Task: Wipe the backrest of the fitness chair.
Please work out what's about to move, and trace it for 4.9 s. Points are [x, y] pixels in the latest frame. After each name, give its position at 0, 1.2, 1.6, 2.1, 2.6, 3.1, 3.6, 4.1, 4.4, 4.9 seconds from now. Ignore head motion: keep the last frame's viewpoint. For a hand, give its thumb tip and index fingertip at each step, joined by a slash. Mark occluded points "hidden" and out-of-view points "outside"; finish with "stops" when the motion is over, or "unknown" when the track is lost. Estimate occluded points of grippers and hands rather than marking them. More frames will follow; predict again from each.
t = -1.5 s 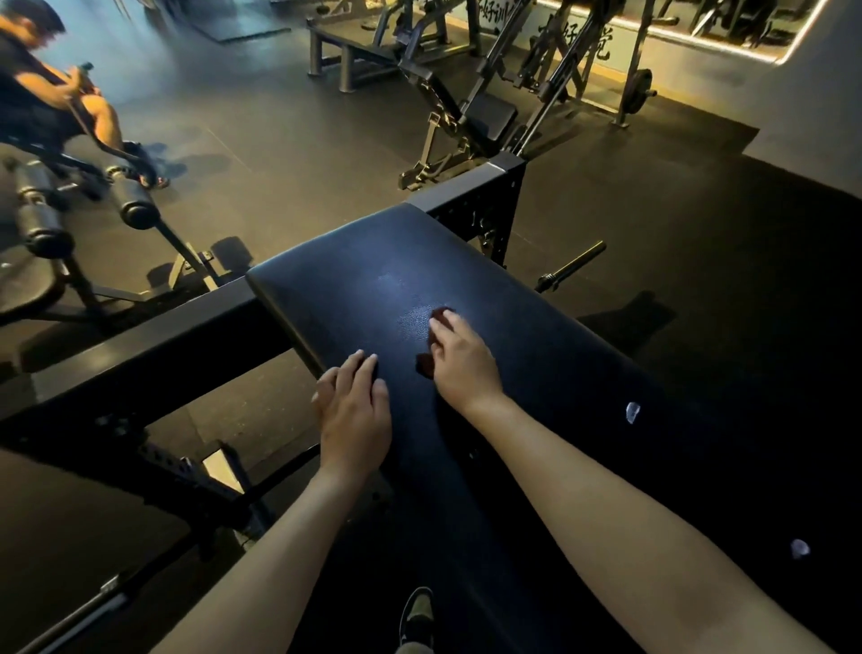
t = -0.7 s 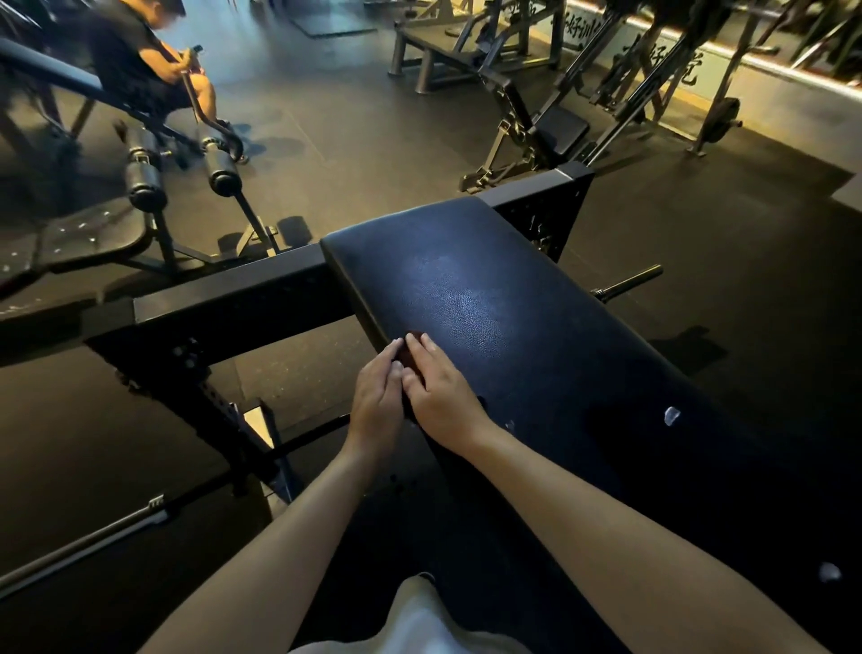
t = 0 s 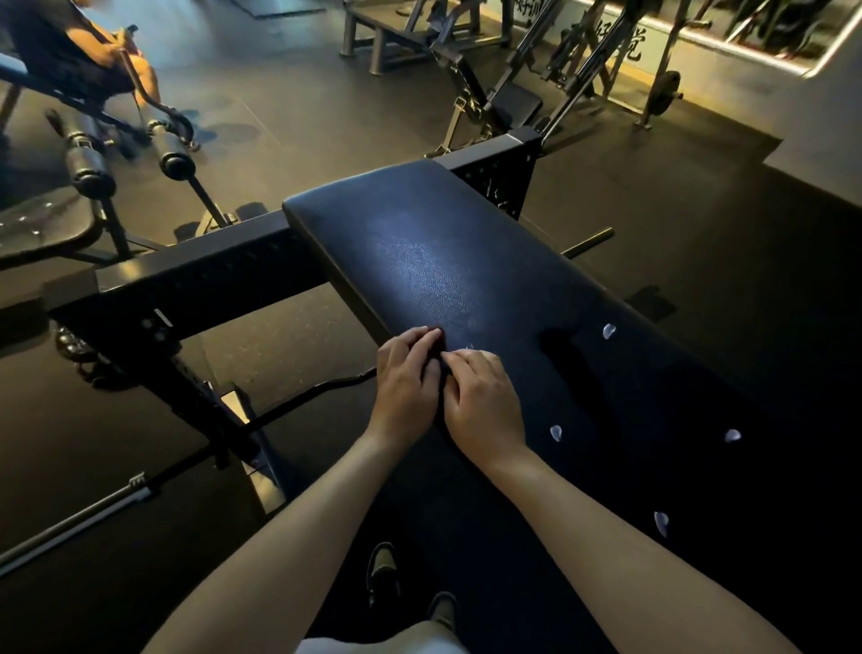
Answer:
small dark red cloth: [432, 349] [437, 322] [442, 360] [436, 362] [437, 365] [434, 368] [443, 349] [463, 363] [494, 382] [505, 343]
left hand: [432, 358]/[435, 333] [451, 353]/[447, 319] [465, 382]/[483, 363] [466, 387]/[488, 367] [468, 382]/[485, 362] [464, 380]/[480, 367] [443, 366]/[454, 348] [459, 383]/[466, 359] [479, 385]/[502, 363] [478, 351]/[486, 335]
right hand: [451, 374]/[446, 357] [480, 377]/[487, 361] [486, 370]/[487, 355] [493, 368]/[489, 356] [492, 369]/[490, 355] [487, 368]/[485, 358] [474, 370]/[481, 349] [473, 394]/[480, 368] [490, 395]/[497, 370] [487, 370]/[490, 345]

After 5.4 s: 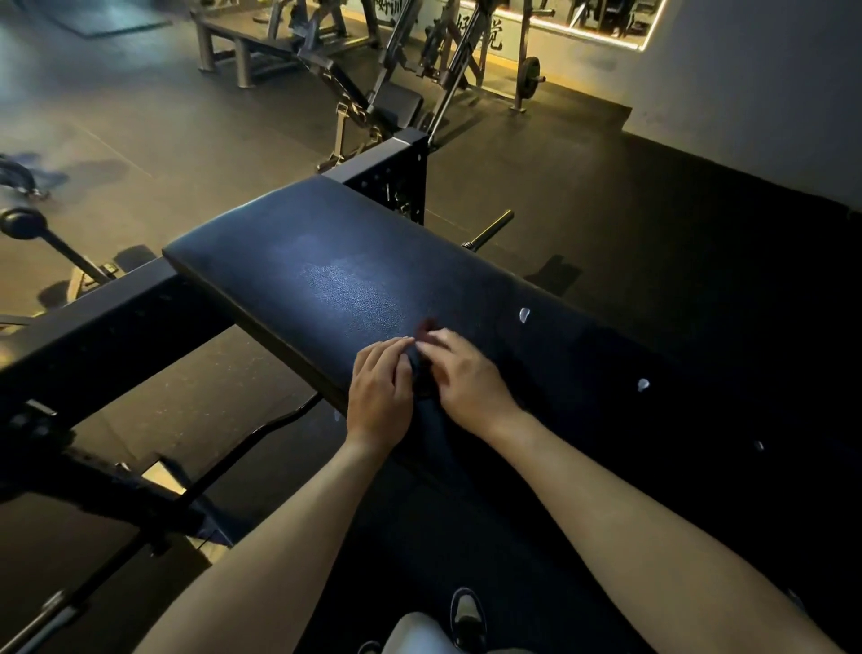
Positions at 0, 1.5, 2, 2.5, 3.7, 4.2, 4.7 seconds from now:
small dark red cloth: [428, 338] [507, 310] [513, 313] [505, 301] [528, 310] [525, 302] [483, 271]
left hand: [400, 354]/[406, 343] [483, 328]/[477, 311] [485, 323]/[476, 309] [493, 317]/[484, 305] [495, 314]/[489, 303] [494, 315]/[488, 301] [476, 287]/[468, 276]
right hand: [435, 365]/[420, 347] [511, 322]/[501, 303] [524, 322]/[513, 301] [502, 326]/[489, 308] [536, 309]/[532, 284] [530, 297]/[529, 279] [477, 284]/[470, 269]

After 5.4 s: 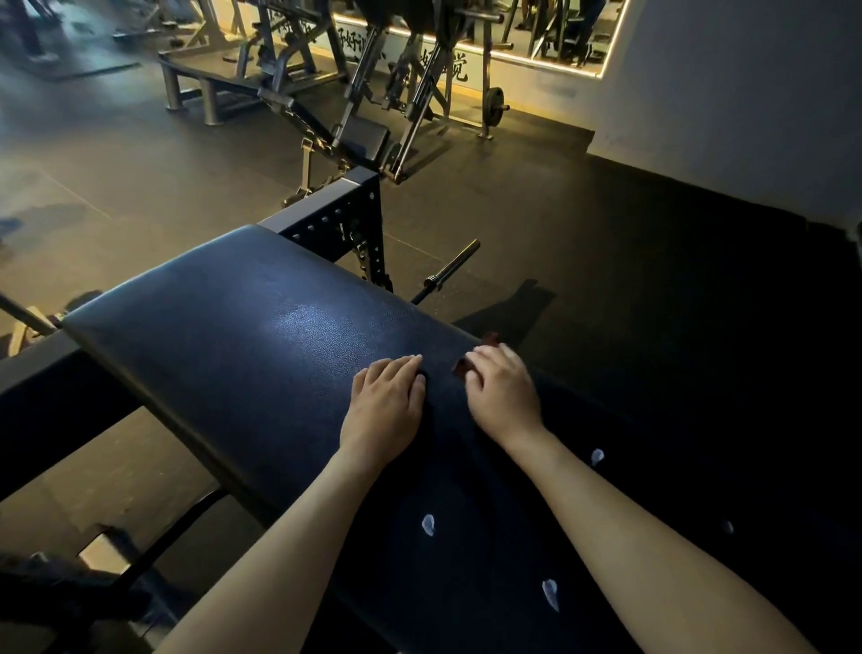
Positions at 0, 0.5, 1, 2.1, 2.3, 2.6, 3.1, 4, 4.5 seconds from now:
small dark red cloth: [473, 359] [449, 365] [447, 374] [430, 379] [476, 368] [431, 379] [380, 407] [294, 462] [269, 501]
left hand: [420, 376]/[417, 357] [422, 394]/[418, 372] [427, 397]/[422, 374] [417, 393]/[413, 373] [420, 400]/[414, 378] [412, 399]/[410, 377] [353, 446]/[346, 417] [272, 508]/[277, 465] [263, 520]/[277, 468]
right hand: [475, 369]/[470, 349] [446, 390]/[433, 366] [451, 408]/[434, 383] [439, 403]/[420, 385] [483, 365]/[480, 347] [442, 392]/[425, 372] [386, 434]/[369, 412] [301, 486]/[289, 455] [266, 514]/[270, 471]

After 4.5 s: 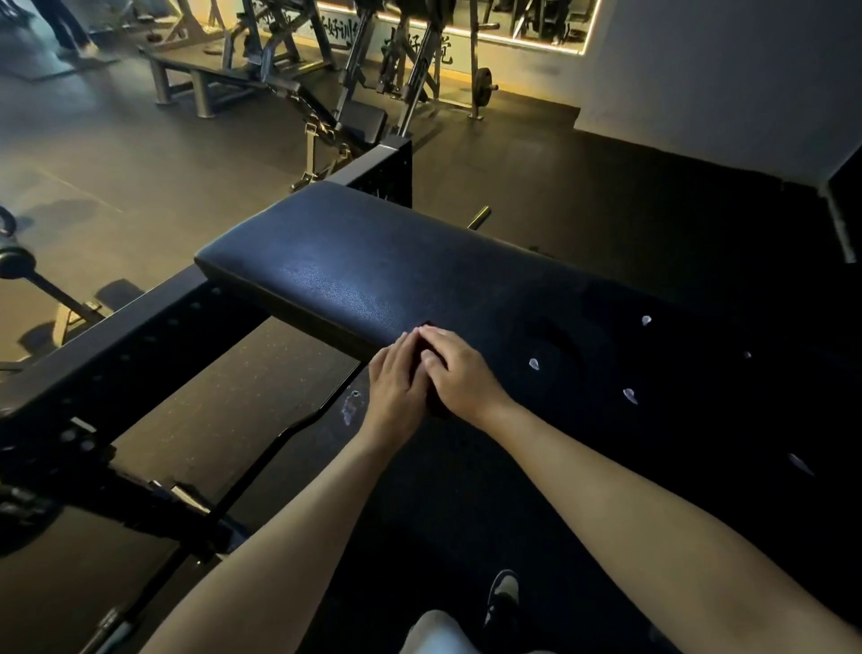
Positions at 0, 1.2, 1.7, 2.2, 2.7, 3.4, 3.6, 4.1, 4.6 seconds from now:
small dark red cloth: [426, 345] [448, 354] [448, 360] [516, 395] [527, 396] [534, 392] [503, 374] [551, 395] [558, 373]
left hand: [424, 358]/[422, 328] [459, 364]/[443, 349] [463, 374]/[447, 353] [518, 410]/[508, 386] [542, 412]/[533, 392] [542, 410]/[539, 389] [511, 390]/[502, 367] [547, 406]/[542, 384] [534, 374]/[523, 354]
right hand: [429, 350]/[420, 328] [491, 380]/[481, 365] [523, 395]/[511, 376] [552, 409]/[542, 392] [562, 398]/[549, 381] [567, 404]/[558, 380] [559, 407]/[551, 377] [571, 413]/[557, 382] [580, 349]/[564, 325]

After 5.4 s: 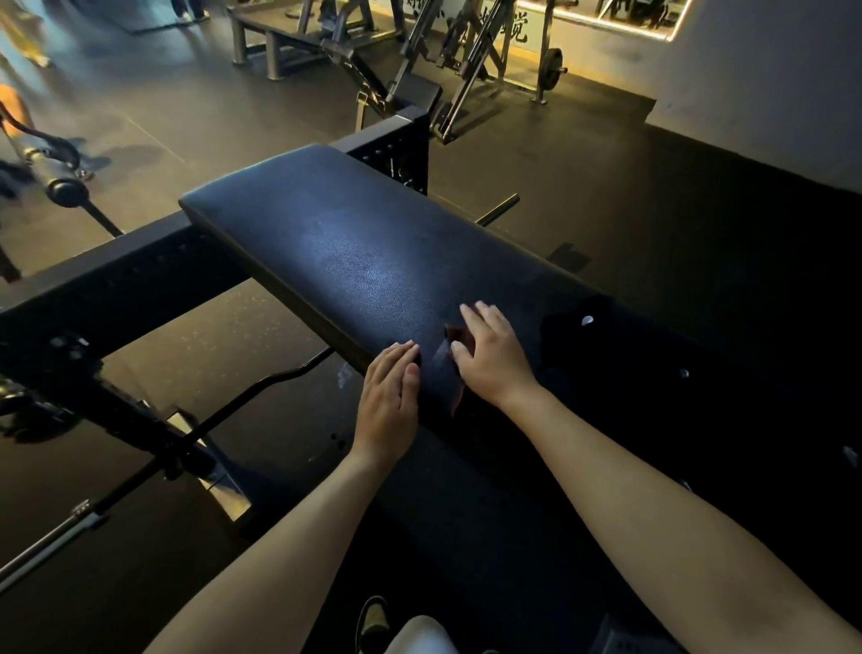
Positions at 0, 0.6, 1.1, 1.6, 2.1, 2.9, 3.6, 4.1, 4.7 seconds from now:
small dark red cloth: [461, 351] [465, 351] [464, 345] [433, 367] [426, 365] [440, 368] [444, 347] [507, 330] [535, 302]
left hand: [410, 364]/[413, 346] [409, 366]/[413, 348] [407, 368]/[410, 349] [404, 365]/[410, 348] [398, 364]/[406, 347] [384, 360]/[391, 340] [423, 349]/[425, 330] [458, 341]/[449, 317] [474, 329]/[463, 307]
right hand: [462, 342]/[464, 310] [458, 343]/[472, 315] [468, 340]/[464, 313] [440, 362]/[434, 339] [436, 358]/[429, 338] [433, 348]/[437, 324] [451, 344]/[444, 328] [507, 319]/[498, 303] [541, 289]/[537, 270]

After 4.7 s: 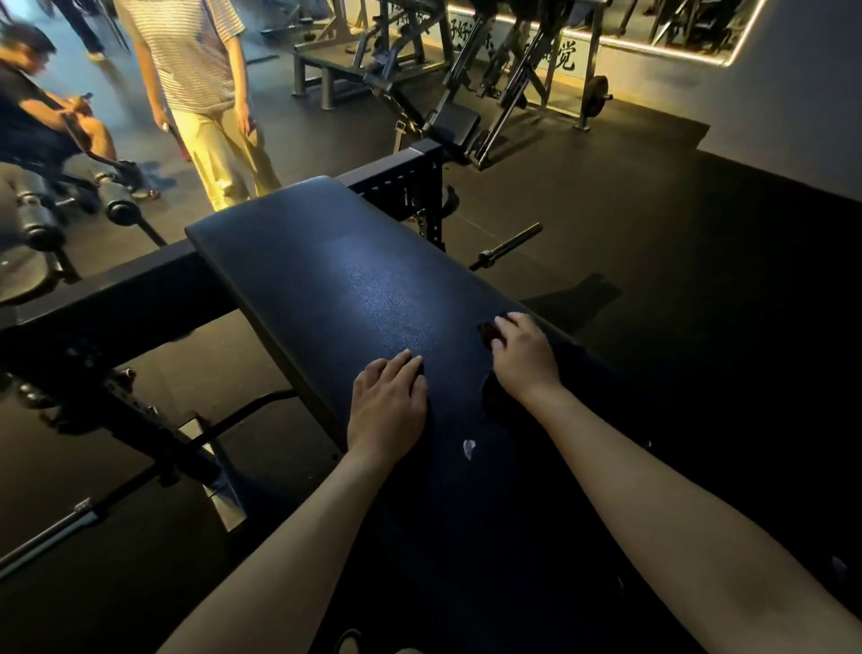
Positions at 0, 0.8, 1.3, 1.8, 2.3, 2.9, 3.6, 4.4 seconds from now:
small dark red cloth: [494, 349] [497, 335] [481, 349] [417, 384] [386, 393] [334, 416] [352, 407] [399, 462]
left hand: [419, 375]/[414, 351] [459, 346]/[459, 326] [451, 351]/[450, 333] [385, 395]/[388, 376] [355, 424]/[353, 394] [332, 430]/[338, 403] [353, 428]/[346, 393] [405, 493]/[405, 453]
right hand: [500, 336]/[500, 316] [504, 324]/[501, 307] [486, 341]/[485, 321] [426, 381]/[421, 359] [393, 390]/[390, 367] [343, 428]/[328, 403] [392, 454]/[390, 428] [423, 494]/[418, 475]

